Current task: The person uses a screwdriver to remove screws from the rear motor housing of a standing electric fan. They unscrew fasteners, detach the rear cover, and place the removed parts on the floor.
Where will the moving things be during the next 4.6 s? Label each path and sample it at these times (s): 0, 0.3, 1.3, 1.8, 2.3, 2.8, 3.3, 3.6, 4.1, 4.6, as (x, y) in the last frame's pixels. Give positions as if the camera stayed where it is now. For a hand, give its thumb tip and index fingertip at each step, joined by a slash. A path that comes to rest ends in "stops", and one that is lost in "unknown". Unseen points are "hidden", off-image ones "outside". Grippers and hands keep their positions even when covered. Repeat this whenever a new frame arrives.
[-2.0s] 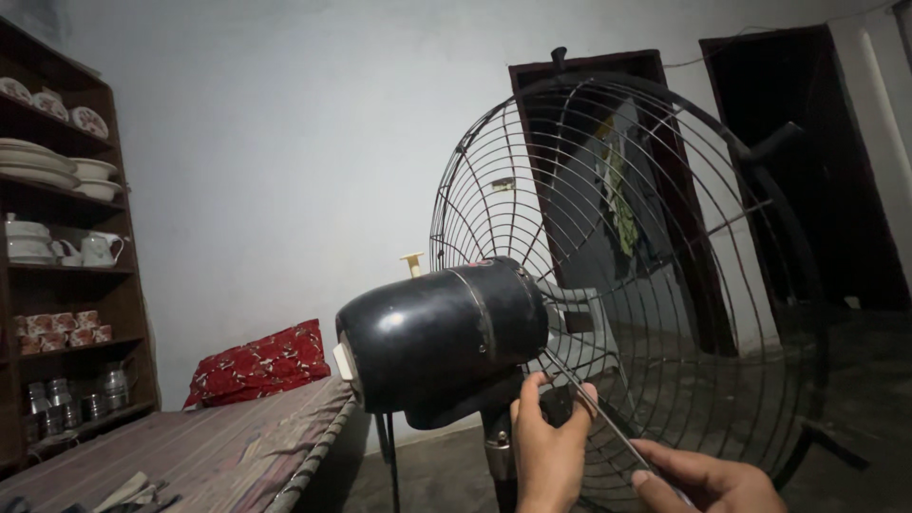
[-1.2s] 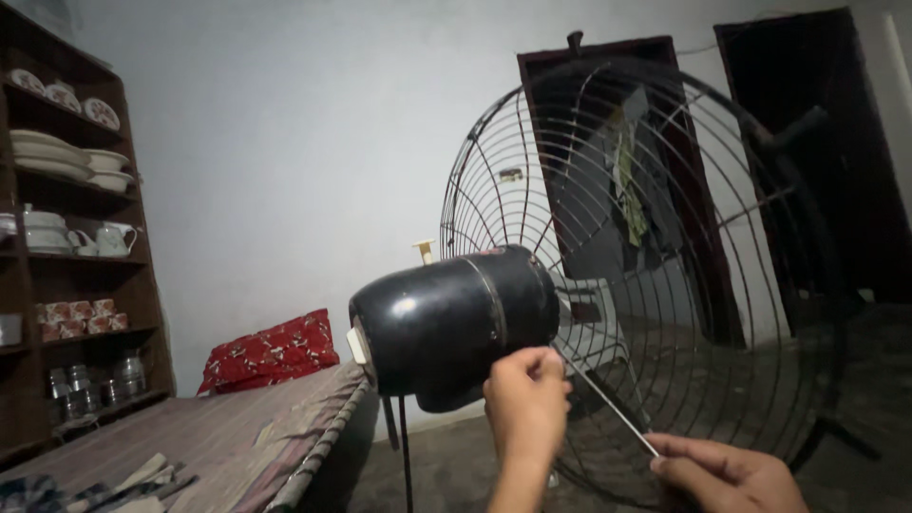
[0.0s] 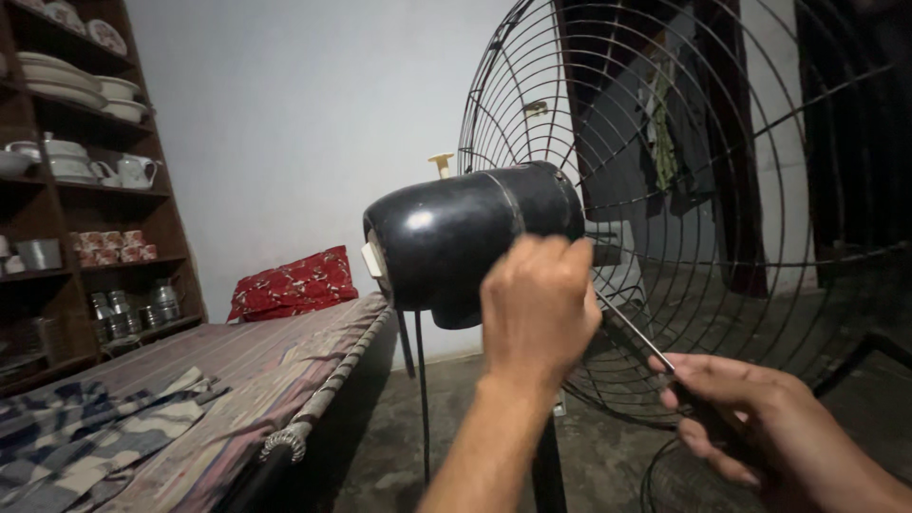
long screwdriver with black and yellow handle: (678, 378) (673, 371) (605, 375) outside outside outside outside hidden hidden hidden
small translucent yellow tester screwdriver: hidden hidden hidden hidden hidden outside outside outside outside (639, 404)
black pedestal fan with wire guard: (530, 228) (533, 220) (528, 244) outside stops
left hand: (582, 272)/(582, 263) (532, 280)/(525, 179) (555, 268)/(544, 179) outside outside outside outside outside outside (559, 334)/(561, 328)
right hand: (690, 363)/(669, 369) (684, 349)/(651, 359) (610, 373)/(591, 363) outside outside outside outside outside outside (645, 398)/(623, 418)

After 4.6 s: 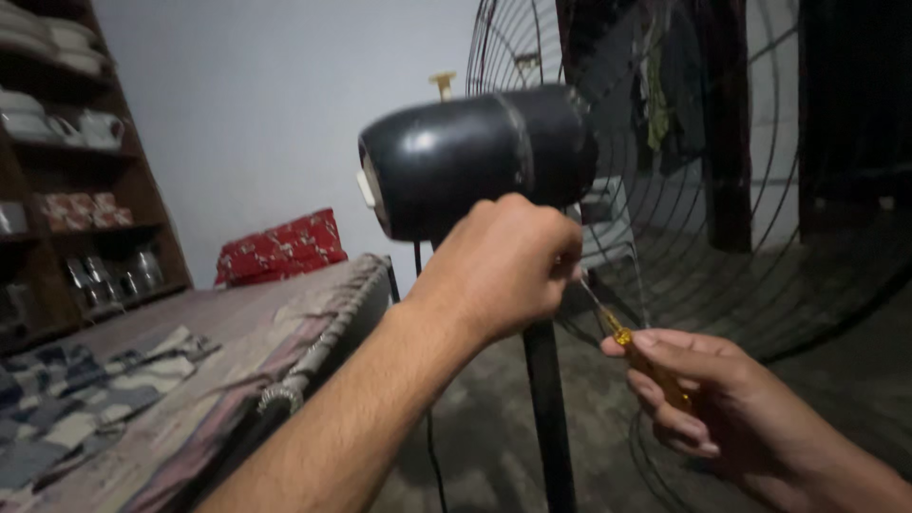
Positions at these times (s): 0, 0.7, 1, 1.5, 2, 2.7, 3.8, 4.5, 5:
small translucent yellow tester screwdriver: (637, 352) (611, 276) (625, 261) (517, 302) (531, 299) (554, 294) (551, 318) (613, 289) (588, 274)
left hand: (567, 269)/(568, 264) (566, 190)/(558, 69) (572, 194)/(558, 76) (557, 199)/(557, 83) (578, 217)/(615, 129) (569, 217)/(608, 130) (555, 227)/(610, 130) (561, 198)/(582, 78) (560, 199)/(572, 63)
right hand: (646, 341)/(623, 363) (629, 265)/(605, 266) (636, 239)/(612, 261) (532, 331)/(515, 295) (532, 301)/(514, 298) (561, 297)/(551, 293) (560, 315)/(556, 306) (624, 268)/(610, 270) (599, 260)/(588, 257)

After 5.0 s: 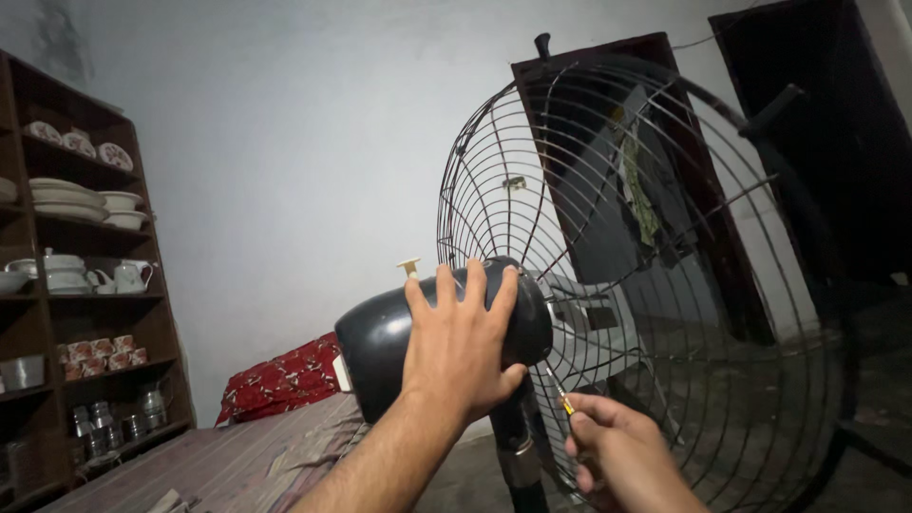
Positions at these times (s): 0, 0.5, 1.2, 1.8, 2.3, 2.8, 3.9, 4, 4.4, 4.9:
small translucent yellow tester screwdriver: (571, 416) (568, 404) (576, 410) (582, 402) (581, 401) (602, 414) (556, 466) (553, 471) (551, 487) (561, 501)
left hand: (516, 373)/(507, 262) (518, 369)/(508, 259) (540, 362)/(510, 265) (546, 364)/(514, 274) (543, 360)/(511, 278) (568, 344)/(543, 307) (507, 442)/(515, 445) (515, 447)/(524, 448) (514, 447)/(526, 458) (519, 446)/(531, 449)
right hand: (572, 412)/(564, 406) (570, 409)/(561, 397) (580, 405)/(564, 401) (587, 403)/(568, 406) (576, 404)/(577, 387) (590, 397)/(576, 388) (567, 464)/(551, 473) (561, 473)/(544, 481) (549, 472)/(535, 494) (541, 474)/(531, 503)

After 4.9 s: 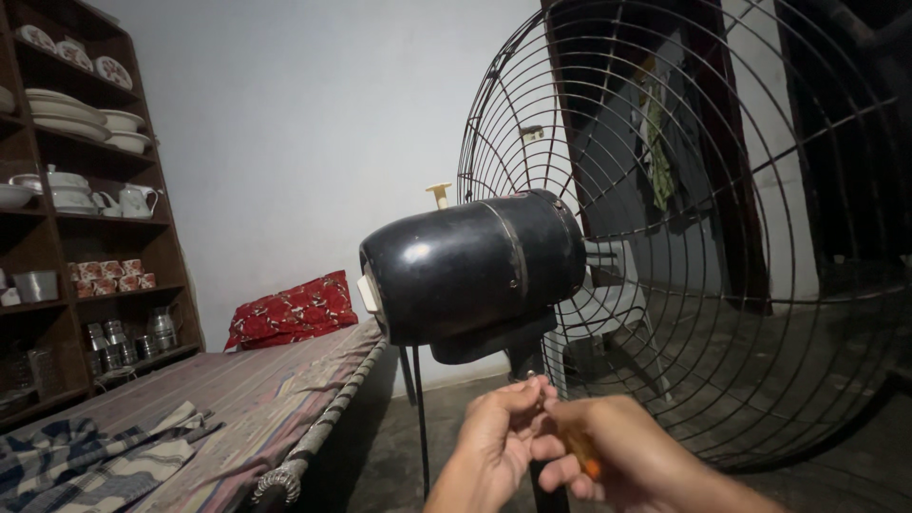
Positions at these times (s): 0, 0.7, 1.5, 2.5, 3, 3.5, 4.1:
small translucent yellow tester screwdriver: (570, 435) (570, 440) (568, 393) (563, 376) (498, 435) (484, 409) (474, 394)
left hand: (530, 381)/(542, 385) (541, 388)/(546, 392) (528, 395)/(534, 387) (525, 390)/(527, 386) (514, 381)/(526, 406) (480, 404)/(494, 406) (461, 388)/(462, 378)
right hand: (553, 408)/(540, 434) (563, 414)/(548, 440) (611, 429)/(589, 396) (604, 384)/(595, 375) (507, 410)/(501, 413) (495, 405)/(485, 399) (519, 381)/(517, 398)

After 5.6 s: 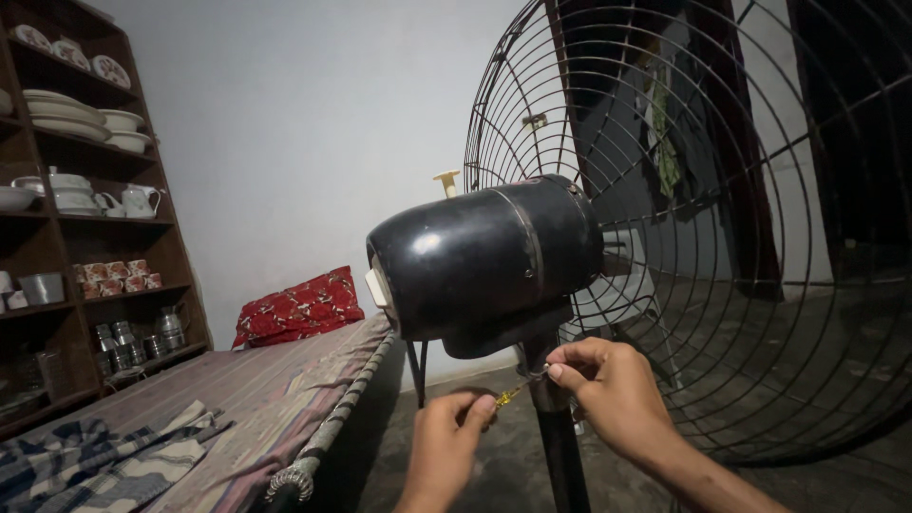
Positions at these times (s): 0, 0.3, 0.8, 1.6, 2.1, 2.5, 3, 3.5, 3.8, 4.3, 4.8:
small translucent yellow tester screwdriver: (497, 403) (490, 391) (490, 390) (490, 390) (495, 391) (496, 397) (506, 407) (487, 387) (484, 388) (496, 402) (496, 402)
left hand: (489, 399)/(488, 406) (481, 390)/(475, 384) (478, 389)/(474, 387) (477, 387)/(474, 389) (482, 386)/(479, 390) (488, 393)/(484, 395) (499, 402)/(495, 398) (473, 385)/(464, 385) (471, 388)/(462, 389) (485, 401)/(481, 404) (484, 403)/(481, 403)

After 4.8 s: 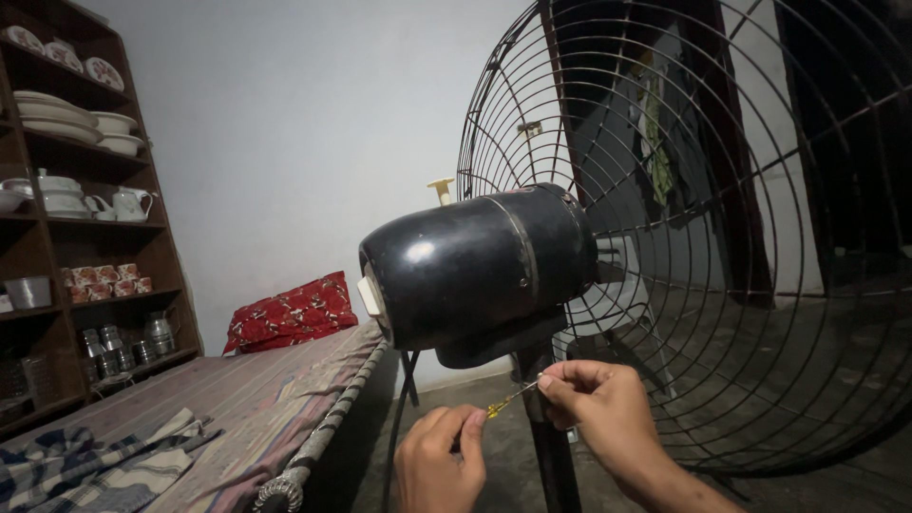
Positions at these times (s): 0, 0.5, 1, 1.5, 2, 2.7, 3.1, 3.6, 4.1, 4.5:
small translucent yellow tester screwdriver: (489, 413) (496, 423) (483, 408) (493, 417) (525, 435) (564, 417) (616, 339) (594, 333) (596, 343) (598, 310)
black pedestal fan with wire guard: (542, 254) (542, 254) (542, 254) (542, 254) (542, 254) (542, 254) (535, 225) (526, 244) stops
left hand: (477, 414)/(474, 414) (486, 422)/(483, 417) (472, 406)/(468, 402) (483, 419)/(480, 411) (522, 443)/(521, 440) (556, 384)/(551, 388) (532, 214)/(525, 159) (547, 284)/(533, 161) (551, 290)/(540, 169) (542, 286)/(539, 161)
right hand: (543, 378)/(538, 389) (543, 377)/(536, 393) (542, 380)/(532, 388) (543, 381)/(533, 391) (545, 379)/(535, 391) (568, 354)/(564, 366) (602, 306)/(591, 306) (596, 339)/(594, 312) (585, 344)/(591, 315) (594, 313)/(600, 296)

